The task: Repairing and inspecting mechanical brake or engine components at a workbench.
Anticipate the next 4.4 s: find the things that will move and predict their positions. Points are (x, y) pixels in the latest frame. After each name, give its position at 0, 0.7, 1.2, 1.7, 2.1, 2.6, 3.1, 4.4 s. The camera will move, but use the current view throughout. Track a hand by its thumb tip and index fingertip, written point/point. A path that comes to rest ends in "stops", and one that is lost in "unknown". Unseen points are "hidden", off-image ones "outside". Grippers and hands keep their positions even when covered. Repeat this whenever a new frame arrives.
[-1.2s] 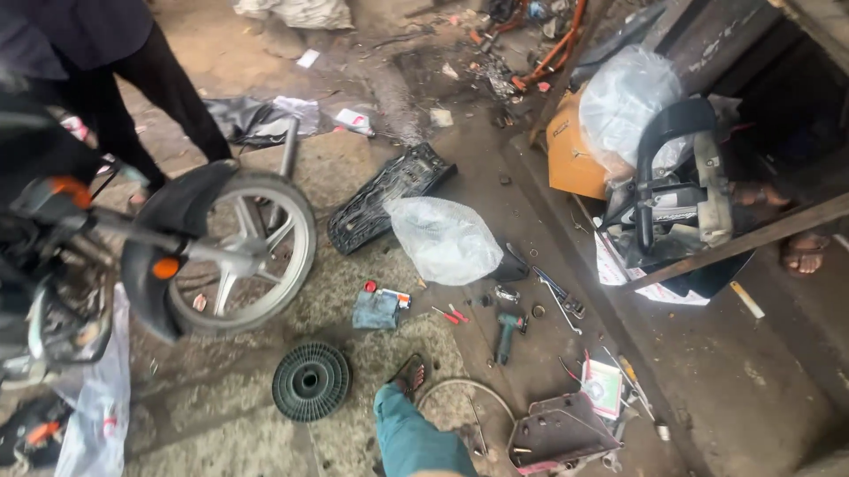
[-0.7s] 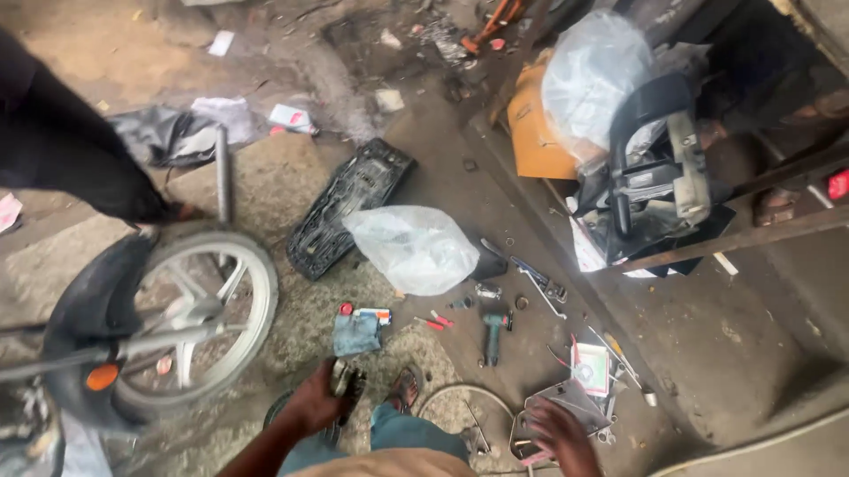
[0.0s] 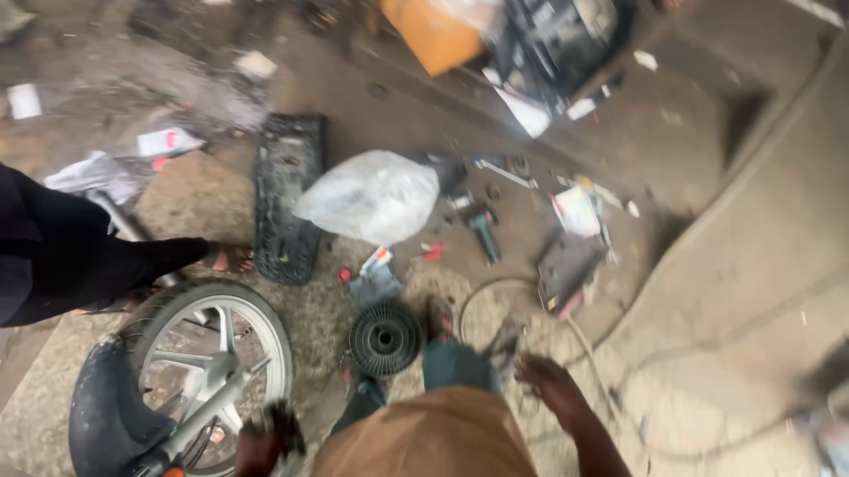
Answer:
metal brake caliper: (280, 428) (420, 265) (484, 194) (481, 147) (483, 155) (353, 133) (384, 168) (391, 119)
small metal brake pad: hidden hidden hidden hidden hidden (515, 156) (430, 178) (455, 174)
left hand: (293, 417)/(270, 422) (414, 276)/(409, 255) (505, 222)/(463, 178) (505, 155)/(476, 135) (491, 150)/(488, 157) (348, 115)/(350, 123) (389, 165)/(387, 167) (399, 107)/(395, 108)
right hand: (531, 372)/(526, 361) (547, 355)/(538, 350) (473, 258)/(516, 160) (467, 213)/(512, 111) (469, 205)/(509, 112) (491, 182)/(516, 144) (414, 180)/(436, 178) (464, 193)/(465, 187)

